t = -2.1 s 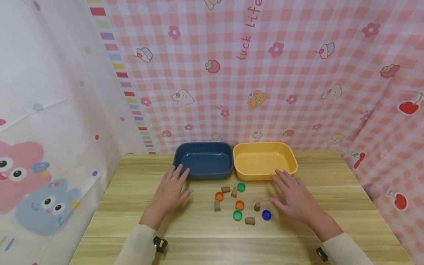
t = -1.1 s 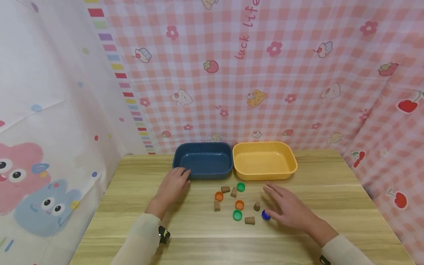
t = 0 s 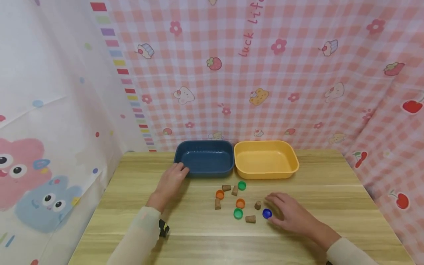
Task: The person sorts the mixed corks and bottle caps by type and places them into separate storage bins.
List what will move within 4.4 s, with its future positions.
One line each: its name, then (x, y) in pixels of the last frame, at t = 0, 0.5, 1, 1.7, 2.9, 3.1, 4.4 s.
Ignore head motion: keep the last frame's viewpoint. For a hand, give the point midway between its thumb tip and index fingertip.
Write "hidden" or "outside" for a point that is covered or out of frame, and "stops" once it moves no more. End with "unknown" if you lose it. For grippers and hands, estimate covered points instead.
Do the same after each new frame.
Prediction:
blue bottle cap: (267, 213) (267, 213) (267, 213) (269, 209) (271, 180) (271, 176) (276, 161)
right hand: (262, 205) (261, 210) (261, 211) (263, 206) (266, 180) (266, 175) (271, 162)

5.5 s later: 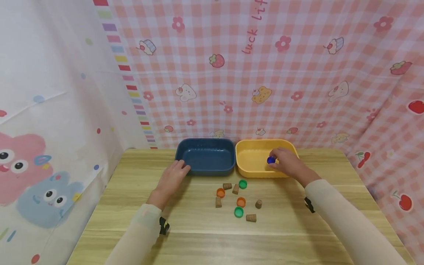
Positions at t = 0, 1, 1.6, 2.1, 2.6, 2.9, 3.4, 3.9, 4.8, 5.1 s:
blue bottle cap: (271, 160) (269, 170) (269, 170) (269, 170) (269, 170) (269, 170) (269, 170) (269, 170) hidden hidden
brown cork: (258, 204) (258, 204) (258, 204) (258, 204) (258, 204) (258, 204) (258, 204) (258, 203) (252, 180) (248, 174)
right hand: (266, 160) (267, 161) (261, 167) (256, 181) (253, 197) (253, 201) (253, 202) (253, 201) (249, 180) (245, 175)

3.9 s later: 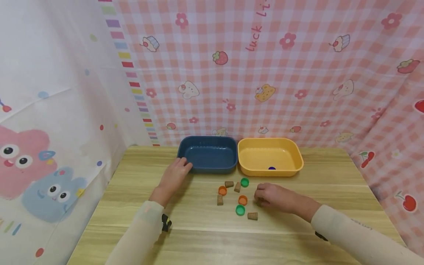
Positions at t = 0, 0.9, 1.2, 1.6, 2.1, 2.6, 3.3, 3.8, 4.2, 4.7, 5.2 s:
brown cork: (260, 202) (254, 178) (250, 172) (244, 165) (235, 158) (229, 154) (225, 154) (228, 160) stops
right hand: (255, 200) (251, 178) (247, 173) (241, 167) (233, 158) (226, 154) (223, 153) (222, 154) (222, 155) (224, 161) (227, 173)

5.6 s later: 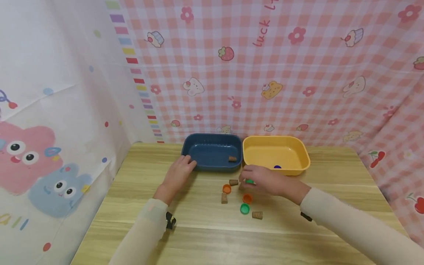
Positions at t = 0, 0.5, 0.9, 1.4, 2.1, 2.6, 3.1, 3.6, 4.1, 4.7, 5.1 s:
brown cork: (257, 215) (257, 215) (257, 215) (257, 214) (257, 213) (257, 203) (257, 190) (252, 169) (240, 155) (229, 149) (227, 149)
right hand: (239, 184) (249, 197) (253, 208) (254, 213) (254, 211) (255, 201) (254, 188) (248, 171) (237, 157) (226, 150) (225, 150)

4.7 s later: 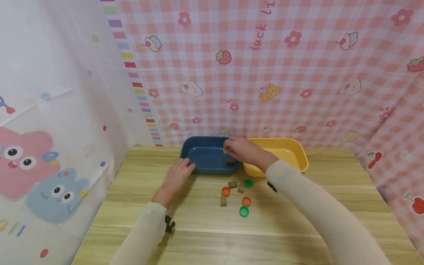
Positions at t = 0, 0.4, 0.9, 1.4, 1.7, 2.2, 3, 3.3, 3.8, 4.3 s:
brown cork: (227, 151) (225, 151) (224, 152) (223, 162) stops
right hand: (224, 152) (223, 152) (222, 152) (221, 154) (222, 155) (226, 161) (238, 180) (241, 190) (240, 205) (238, 210)

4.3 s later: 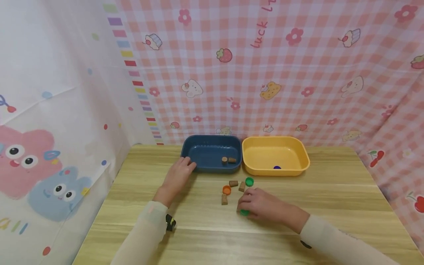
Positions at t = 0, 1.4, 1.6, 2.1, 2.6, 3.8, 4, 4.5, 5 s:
green bottle cap: (245, 211) (248, 198) (252, 190) (263, 174) (268, 162) (263, 163) stops
right hand: (239, 209) (243, 197) (247, 190) (257, 176) (262, 165) (259, 157) (259, 158) (256, 161) (252, 175)

